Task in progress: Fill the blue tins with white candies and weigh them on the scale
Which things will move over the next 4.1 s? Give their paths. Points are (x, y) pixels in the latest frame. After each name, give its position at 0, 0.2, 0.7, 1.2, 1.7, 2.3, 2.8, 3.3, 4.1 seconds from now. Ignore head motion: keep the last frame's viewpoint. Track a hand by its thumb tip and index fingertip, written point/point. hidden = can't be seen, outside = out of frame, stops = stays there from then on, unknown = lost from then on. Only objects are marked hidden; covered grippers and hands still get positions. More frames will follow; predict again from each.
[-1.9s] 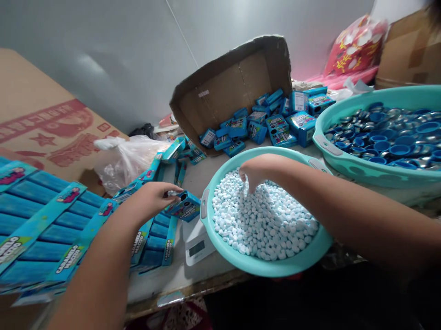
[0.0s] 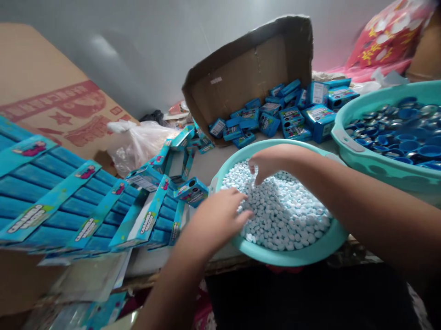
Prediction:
left hand: (250, 212)/(246, 205) (254, 214)/(260, 218) (259, 207)/(256, 212) (226, 191)/(228, 184) (192, 182)/(193, 179) (190, 182)/(193, 175) (279, 219)/(271, 216) (275, 218)/(274, 227) (190, 182)/(192, 182)

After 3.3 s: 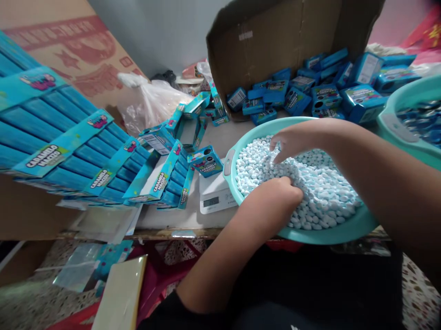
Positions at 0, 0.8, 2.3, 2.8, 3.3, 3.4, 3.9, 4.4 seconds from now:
left hand: (294, 198)/(290, 206) (207, 147)/(208, 149) (294, 212)/(285, 212) unknown

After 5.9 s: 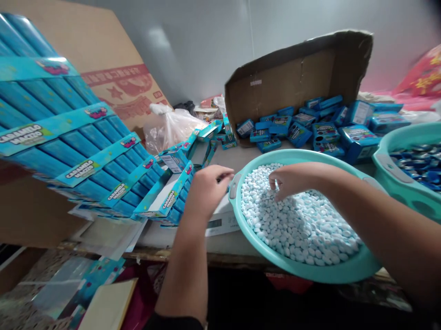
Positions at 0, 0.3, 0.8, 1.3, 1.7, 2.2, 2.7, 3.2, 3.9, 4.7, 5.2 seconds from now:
blue candy tin: (215, 184) (215, 184) (215, 184) (215, 184) (215, 184) (215, 184) (215, 184) (215, 184) (215, 184) (213, 182) (230, 180)
left hand: (234, 178)/(240, 175) (218, 171)/(221, 170) (303, 247)/(302, 235) (309, 248)/(303, 251) (311, 246)/(299, 252) (279, 219)/(279, 226) (215, 165)/(214, 168) (219, 170)/(218, 168) (205, 158)/(202, 154) (218, 187)/(207, 171) (225, 183)/(233, 170)
right hand: (277, 201)/(274, 191) (276, 203)/(273, 190) (274, 199)/(271, 188) (274, 200)/(273, 189) (275, 200)/(273, 189) (275, 200)/(273, 189) (273, 200)/(272, 189) (273, 199)/(271, 187) (270, 194)/(272, 185) stops

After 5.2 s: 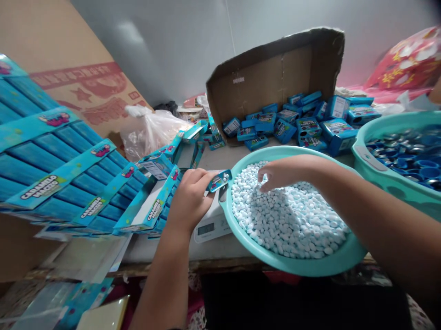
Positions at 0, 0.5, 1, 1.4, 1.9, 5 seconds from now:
blue candy tin: (218, 182) (219, 181) (203, 194) (203, 193) (203, 193) hidden
left hand: (213, 186)/(221, 172) (213, 185)/(218, 171) (203, 194)/(190, 177) (189, 188)/(182, 179) (177, 181)/(177, 173) (193, 162)/(177, 156)
right hand: (259, 191)/(260, 183) (259, 191)/(260, 182) (260, 194)/(259, 183) (270, 201)/(264, 191) (274, 200)/(269, 193) (252, 191)/(257, 183)

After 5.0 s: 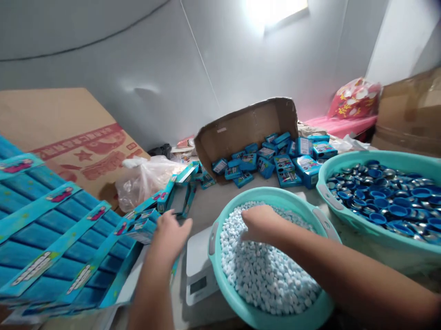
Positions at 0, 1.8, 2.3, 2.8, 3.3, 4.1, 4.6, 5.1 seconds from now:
blue candy tin: hidden (233, 206) (221, 223) (239, 228) (254, 229) (247, 235) (249, 229) (245, 231)
handful of white candies: hidden hidden hidden (261, 211) (260, 193) (248, 209) (247, 207) (242, 214)
left hand: (185, 214)/(170, 209) (242, 213)/(235, 199) (215, 216)/(219, 206) (241, 238)/(232, 221) (255, 239)/(252, 221) (261, 235)/(255, 225) (265, 228)/(257, 217) (263, 232)/(257, 215)
right hand: (239, 239)/(244, 228) (245, 220)/(243, 243) (251, 215)/(247, 231) (256, 197)/(249, 202) (258, 176)/(253, 179) (243, 181)/(243, 192) (238, 177)/(245, 193) (236, 189)/(242, 201)

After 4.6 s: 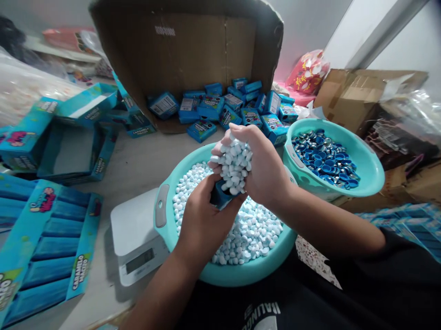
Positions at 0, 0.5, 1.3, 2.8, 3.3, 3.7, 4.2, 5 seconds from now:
blue candy tin: (220, 193) (214, 197) (220, 203) (217, 197) (217, 198) (224, 190) (225, 193) (222, 189)
handful of white candies: (234, 165) (225, 176) (222, 180) hidden hidden hidden hidden hidden
left hand: (242, 192)/(231, 179) (240, 196)/(231, 176) (232, 198)/(233, 193) (227, 198)/(228, 181) (227, 198)/(220, 182) (224, 190)/(222, 179) (237, 199)/(224, 181) (229, 196)/(224, 180)
right hand: (230, 109)/(230, 144) (217, 134)/(222, 156) (217, 144)/(218, 167) (230, 182)/(224, 191) (217, 186)/(218, 183) (240, 175)/(224, 163) (235, 182)/(231, 181) (240, 179)/(237, 178)

